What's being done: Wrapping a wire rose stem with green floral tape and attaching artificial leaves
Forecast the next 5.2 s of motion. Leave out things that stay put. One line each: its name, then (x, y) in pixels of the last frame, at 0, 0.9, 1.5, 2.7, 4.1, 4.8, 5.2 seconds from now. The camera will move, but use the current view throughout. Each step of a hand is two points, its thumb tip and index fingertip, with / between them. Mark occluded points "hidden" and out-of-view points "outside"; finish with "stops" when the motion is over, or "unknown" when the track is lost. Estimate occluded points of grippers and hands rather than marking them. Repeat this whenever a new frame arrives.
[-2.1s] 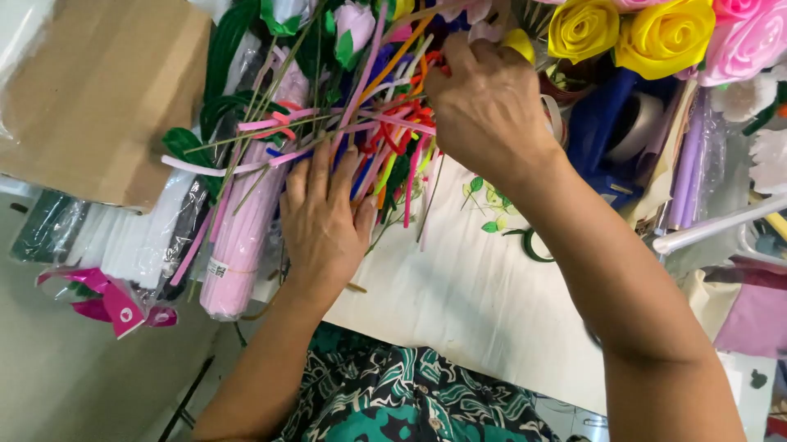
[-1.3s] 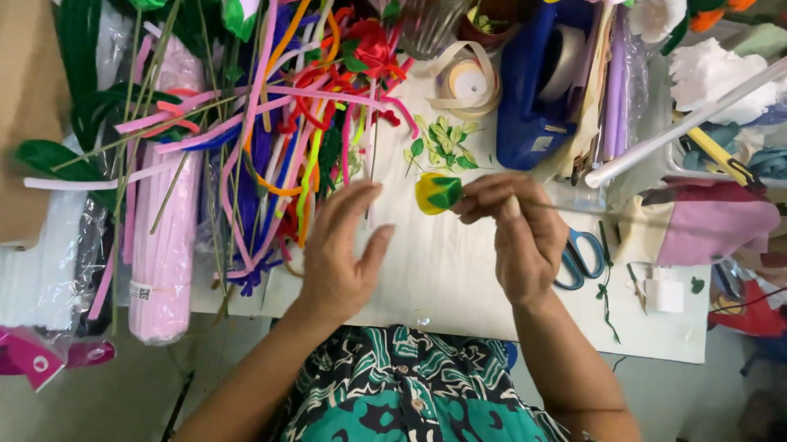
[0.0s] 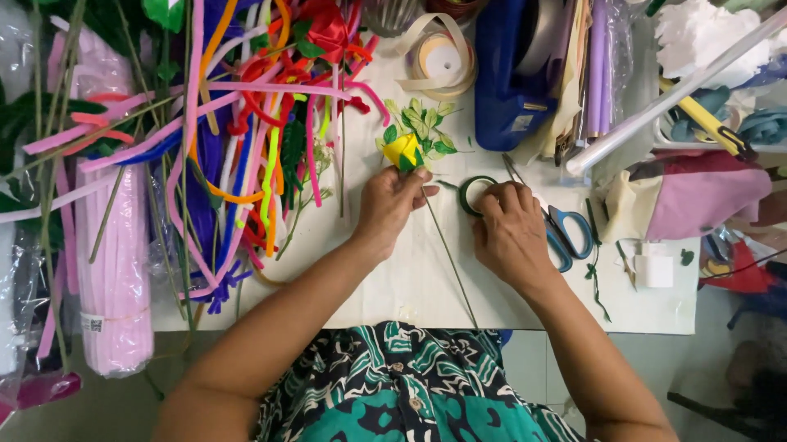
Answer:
yellow rosebud on wire stem: (405, 155) (430, 171) (433, 179) (417, 169) (385, 141) (404, 112) (422, 100)
green floral tape roll: (478, 195) (464, 203) (461, 204) (455, 198) (423, 164) (434, 158) (449, 174)
left hand: (425, 168)/(427, 175) (443, 196)/(434, 200) (438, 211)/(436, 209) (440, 200)/(436, 201) (407, 176)/(406, 166) (411, 150)/(415, 144) (413, 138)/(419, 130)
right hand: (482, 221)/(483, 213) (447, 234)/(440, 243) (458, 240)/(446, 248) (438, 232)/(428, 242) (421, 211)/(428, 188) (417, 180)/(423, 160) (444, 206)/(441, 188)

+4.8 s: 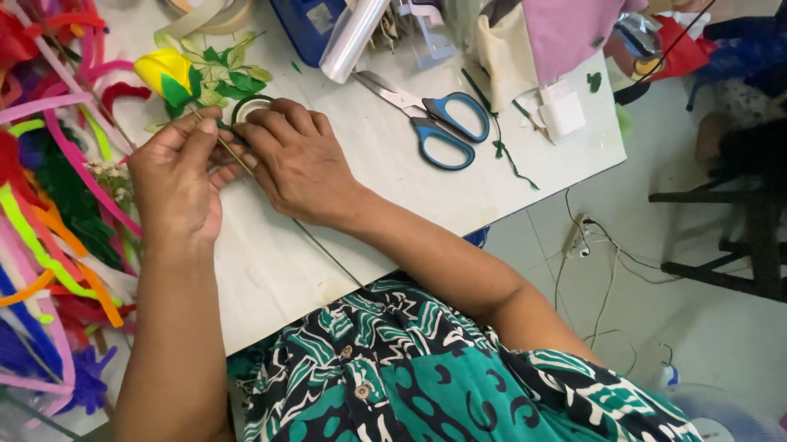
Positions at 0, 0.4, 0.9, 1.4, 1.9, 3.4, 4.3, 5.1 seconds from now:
yellow rosebud on wire stem: (171, 80) (187, 51) (197, 30) (237, 69) (222, 71) (251, 75) stops
green floral tape roll: (255, 115) (285, 124) (245, 131) (303, 145) (285, 148) hidden hidden hidden
left hand: (215, 122)/(220, 111) (210, 106)/(215, 90) (208, 88)/(211, 69) (230, 122)/(232, 103) (231, 124)/(235, 105) (245, 122)/(249, 108) (244, 121)/(249, 109) (251, 121)/(256, 127)
right hand: (241, 156)/(239, 126) (300, 165)/(282, 147) (238, 103)/(210, 71) (254, 122)/(264, 129) (245, 123)/(259, 138) (265, 121)/(272, 122) (269, 112)/(282, 117) (260, 113)/(276, 110)

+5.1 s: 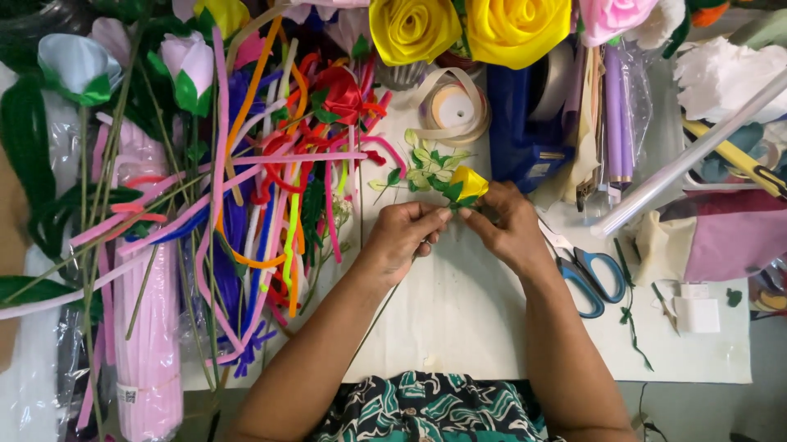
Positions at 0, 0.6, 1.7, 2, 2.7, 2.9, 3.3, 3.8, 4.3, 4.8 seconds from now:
yellow rosebud on wire stem: (466, 188) (459, 184) (462, 182) (461, 180) (460, 181) (461, 181) (461, 179) (453, 175) stops
left hand: (448, 212)/(447, 217) (442, 205)/(440, 210) (447, 207)/(450, 208) (446, 210)/(443, 203) (448, 212)/(454, 209) (449, 211)/(456, 213) (448, 207)/(448, 212) (445, 199)/(450, 200) (450, 210)/(449, 197) (446, 202)/(448, 193)
right hand: (460, 211)/(469, 212) (466, 212)/(470, 211) (469, 213)/(475, 211) (461, 212)/(467, 213) (458, 211)/(461, 211) (459, 210)/(463, 211) (456, 208)/(462, 211) (456, 208)/(459, 208) (448, 211)/(453, 213) (451, 210)/(452, 217)

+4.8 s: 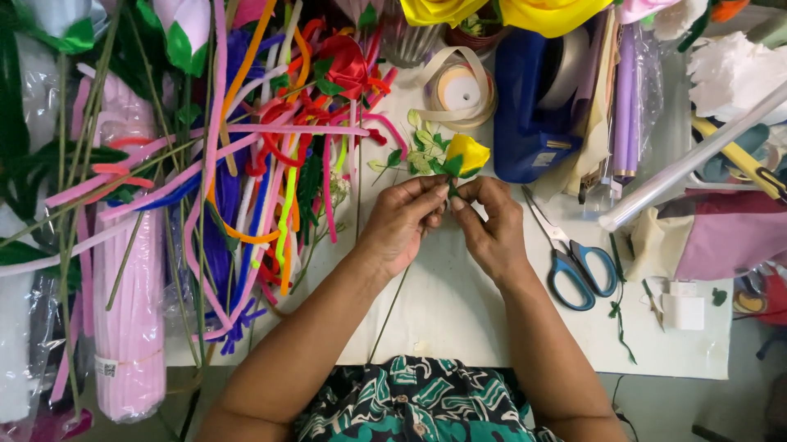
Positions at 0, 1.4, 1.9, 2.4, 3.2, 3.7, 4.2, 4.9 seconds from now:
yellow rosebud on wire stem: (464, 158) (424, 144) (430, 139) (430, 138) (444, 148) (430, 150) (422, 134) (406, 141)
left hand: (451, 188)/(454, 179) outside unknown
right hand: (455, 197)/(456, 203) (442, 186)/(450, 187) (449, 179)/(451, 179) (449, 179)/(449, 183) (441, 194)/(443, 200) (439, 195)/(441, 200) (431, 180)/(431, 183) (433, 187)/(438, 185)

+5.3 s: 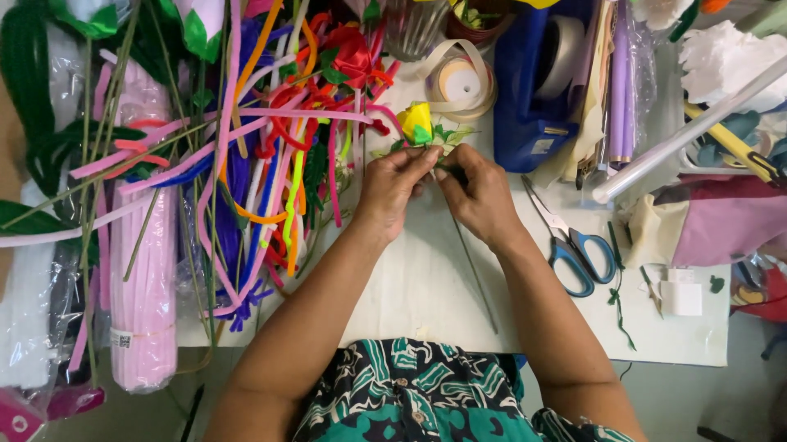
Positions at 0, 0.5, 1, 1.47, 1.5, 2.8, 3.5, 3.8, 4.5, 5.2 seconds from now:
yellow rosebud on wire stem: (417, 126) (410, 130) (415, 126) (412, 126) (412, 127) (424, 129) (415, 131) (410, 129) (418, 131) (484, 118)
green floral tape roll: hidden hidden (465, 227) hidden hidden (456, 213) (469, 228) hidden hidden (500, 238)
left hand: (438, 151)/(438, 150) (440, 152)/(430, 161) (436, 150)/(436, 153) (435, 148)/(429, 157) (435, 148)/(428, 157) (437, 155)/(431, 155) (436, 158)/(423, 160) (435, 153)/(422, 160) (446, 160)/(439, 169) (413, 142)/(414, 135)
right hand: (441, 172)/(444, 171) (434, 179)/(437, 177) (444, 175)/(444, 177) (440, 181)/(442, 175) (440, 180)/(441, 176) (442, 184)/(424, 163) (444, 184)/(442, 181) (433, 187)/(437, 184) (442, 189)/(445, 191) (486, 177)/(486, 180)

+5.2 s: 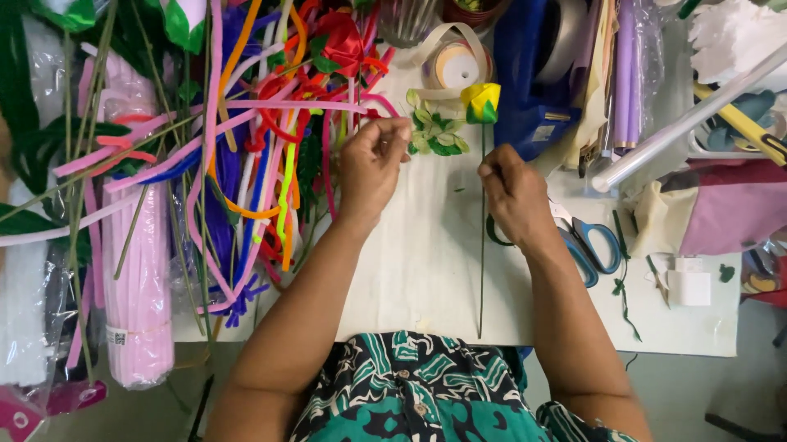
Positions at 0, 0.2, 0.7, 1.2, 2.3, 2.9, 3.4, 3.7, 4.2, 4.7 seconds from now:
yellow rosebud on wire stem: (482, 106) (489, 99) (486, 98) (489, 98) (506, 73) (451, 95) (444, 106) (489, 77) (465, 88) (469, 88)
green floral tape roll: (499, 230) (502, 226) (500, 228) (501, 229) (492, 210) (485, 215) (489, 219) (495, 212) (476, 212) (476, 209)
small pale green leaf sprig: hidden hidden hidden (454, 142) (454, 140) (449, 166) (458, 176) (443, 149) (447, 146) (453, 144)
left hand: (408, 132)/(409, 124) (401, 134)/(407, 120) (452, 139)/(444, 129) (449, 133)/(447, 130) (453, 154)/(451, 150) (448, 177)/(450, 174) (452, 180)/(458, 174) (445, 167)/(448, 159) (448, 162)/(445, 147) (453, 167)/(453, 142)
right hand: (485, 166)/(485, 170) (493, 156)/(490, 162) (489, 156)/(485, 164) (490, 155)/(483, 163) (487, 146)/(483, 152) (462, 160)/(459, 169) (467, 167)/(466, 176) (478, 149)/(476, 156) (456, 153)/(457, 160) (456, 153)/(458, 162)

